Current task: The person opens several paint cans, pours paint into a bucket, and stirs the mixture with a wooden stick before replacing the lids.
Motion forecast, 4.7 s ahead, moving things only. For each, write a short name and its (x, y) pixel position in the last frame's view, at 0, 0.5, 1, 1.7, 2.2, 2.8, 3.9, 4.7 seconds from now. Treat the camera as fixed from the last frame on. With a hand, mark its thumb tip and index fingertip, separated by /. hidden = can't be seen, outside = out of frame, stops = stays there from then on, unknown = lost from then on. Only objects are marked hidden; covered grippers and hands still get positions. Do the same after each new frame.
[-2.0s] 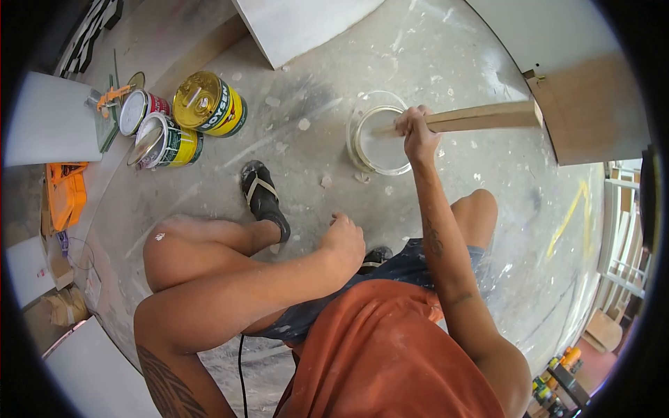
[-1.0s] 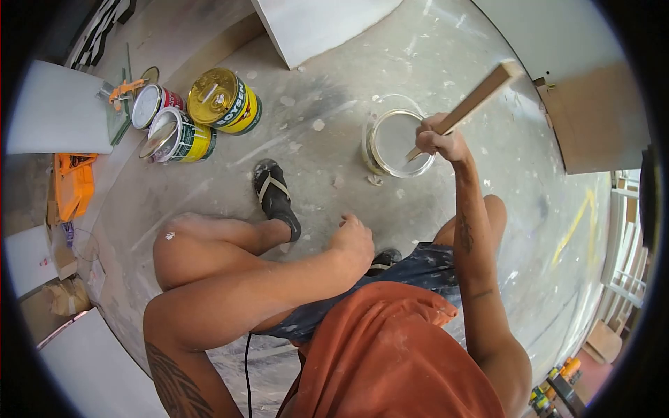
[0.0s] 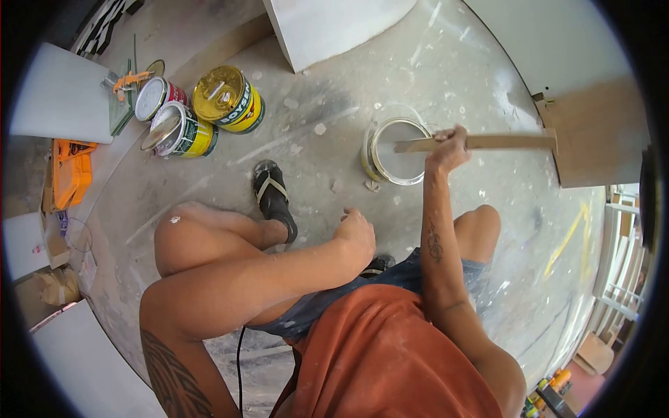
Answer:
long wooden stirring stick: (473, 142) (465, 131) (465, 109) (474, 112) (469, 131) (476, 135) (429, 101) (460, 122)
right hand: (452, 122)/(447, 132) (433, 125)/(437, 141) (428, 117)/(432, 133) (439, 116)/(440, 130) (428, 119)/(428, 133) (440, 119)/(438, 134) (402, 124)/(410, 132) (426, 128)/(432, 140)

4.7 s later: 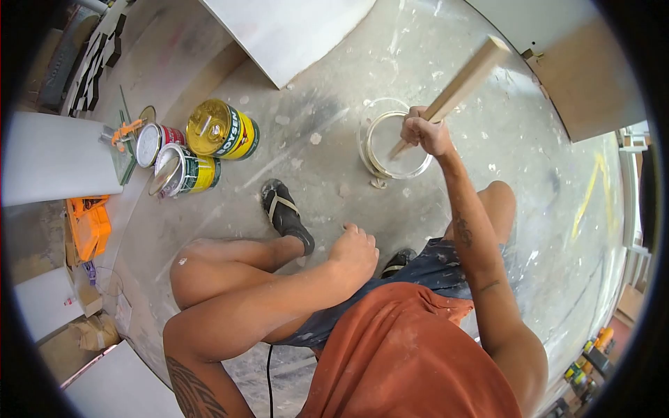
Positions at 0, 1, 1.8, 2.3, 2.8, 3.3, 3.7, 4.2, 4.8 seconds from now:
long wooden stirring stick: (444, 102) (458, 123) (428, 99) (459, 122) (471, 138) (473, 114) (490, 140) (501, 147) (496, 166)
left hand: (362, 260)/(361, 252) (361, 261)/(361, 252) (359, 261)/(357, 250) (361, 260)/(360, 249) (360, 261)/(360, 250) (359, 256)/(359, 245) (359, 253)/(357, 244) (363, 250)/(361, 239) (368, 248)/(368, 238)
right hand: (410, 117)/(420, 128) (413, 117)/(420, 130) (401, 134)/(412, 136) (417, 131)/(425, 140) (437, 120)/(435, 129) (436, 114)/(441, 128) (534, 128)/(528, 142) (553, 143)/(548, 156) (533, 155)/(524, 162)

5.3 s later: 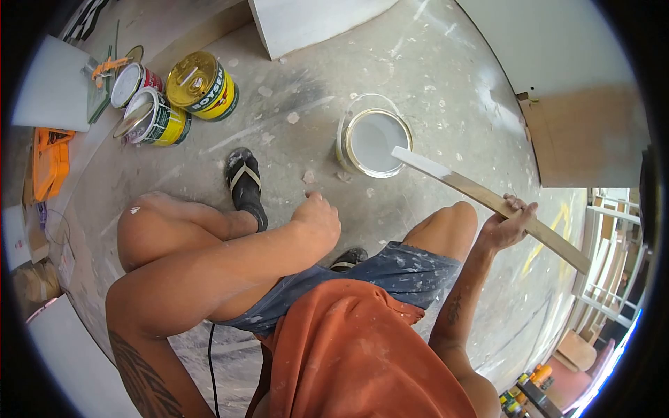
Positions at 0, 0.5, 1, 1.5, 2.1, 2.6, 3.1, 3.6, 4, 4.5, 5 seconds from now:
long wooden stirring stick: (489, 200) (488, 198) (453, 181) (479, 199) (491, 206) (446, 181) (475, 203) (483, 203) (453, 176) (473, 191) (493, 204)
right hand: (536, 205)/(522, 208) (537, 214)/(526, 211) (478, 186)/(482, 190) (512, 214)/(513, 216) (530, 224)/(528, 224) (471, 178)/(476, 187) (513, 209)/(519, 218) (524, 211)/(525, 213) (471, 171)/(466, 174) (506, 194)/(499, 199) (530, 211)/(524, 216)

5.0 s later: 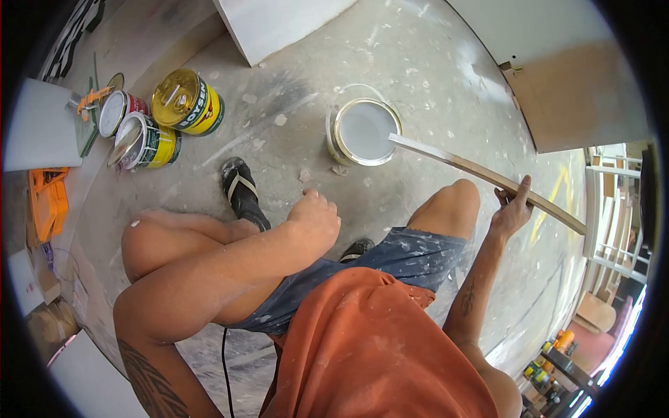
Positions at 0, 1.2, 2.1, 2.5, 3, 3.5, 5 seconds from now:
long wooden stirring stick: (489, 176) (439, 157) (484, 176) (454, 155) (435, 171) (457, 190) (221, 102)
left hand: (324, 228)/(321, 222) (329, 228)/(328, 221) (326, 223)/(325, 217) (326, 226)/(325, 220) (330, 226)/(327, 221) (327, 224)/(324, 218) (304, 260)/(304, 241)
right hand: (527, 177)/(522, 184) (464, 157)/(461, 163) (522, 183)/(516, 187) (490, 167)/(483, 157) (452, 191)/(451, 175) (486, 220)/(489, 208) (205, 123)/(191, 104)

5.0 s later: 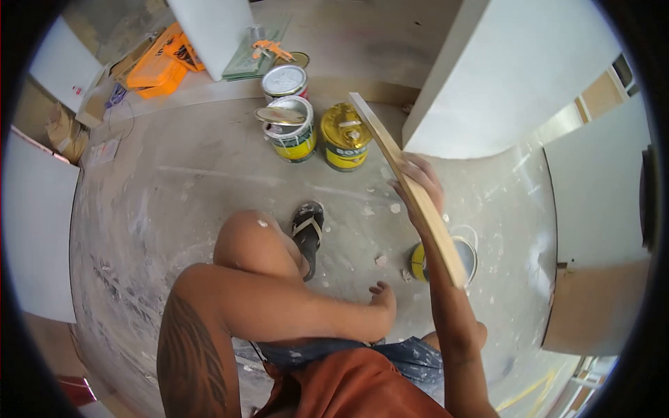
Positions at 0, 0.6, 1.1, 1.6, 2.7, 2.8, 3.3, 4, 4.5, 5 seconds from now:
long wooden stirring stick: (408, 178) (316, 106) (318, 115) stops
open yellow-green can of pale paint: (441, 261) (441, 261) (441, 261) (434, 257) (425, 276) (428, 276) (427, 276) (430, 265) (432, 265) (439, 248)
left hand: (358, 319)/(365, 306) (336, 332)/(349, 318) (367, 309)/(367, 302) (450, 244)/(446, 239) (477, 255)/(472, 255) (476, 256)/(473, 254) (475, 256)/(475, 254) (477, 255)/(466, 254) (474, 247)/(468, 247) (482, 234)/(473, 232)
right hand: (395, 184)/(402, 166) (324, 113)/(312, 96) (486, 240)/(483, 236) (465, 286)/(455, 278) (449, 293)/(446, 285) (451, 292)/(449, 285) (444, 292)/(442, 289) (442, 301)/(447, 289) (445, 295)/(448, 286) (461, 275)/(458, 265)

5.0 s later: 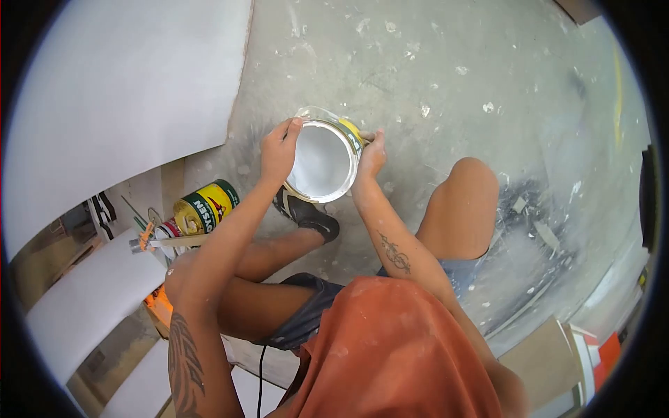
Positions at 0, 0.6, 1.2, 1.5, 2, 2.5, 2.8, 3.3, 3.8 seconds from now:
open yellow-green can of pale paint: (322, 159) (328, 161) (328, 162) (332, 171) (338, 171) (321, 158) stops
left hand: (297, 120)/(301, 120) (300, 119)/(302, 115) (292, 131)/(301, 133) (289, 147)/(297, 145) (286, 143)/(295, 139) (273, 141)/(278, 137) (255, 152)/(266, 149) (210, 279)/(213, 268) (181, 282)/(178, 279)
right hand: (379, 132)/(360, 134) (376, 128)/(365, 135) (388, 145)/(364, 136) (393, 148)/(367, 141) (388, 147)/(369, 142) (361, 135)/(353, 135) (354, 131)/(348, 130) (332, 180)/(332, 163) (283, 283)/(289, 279)

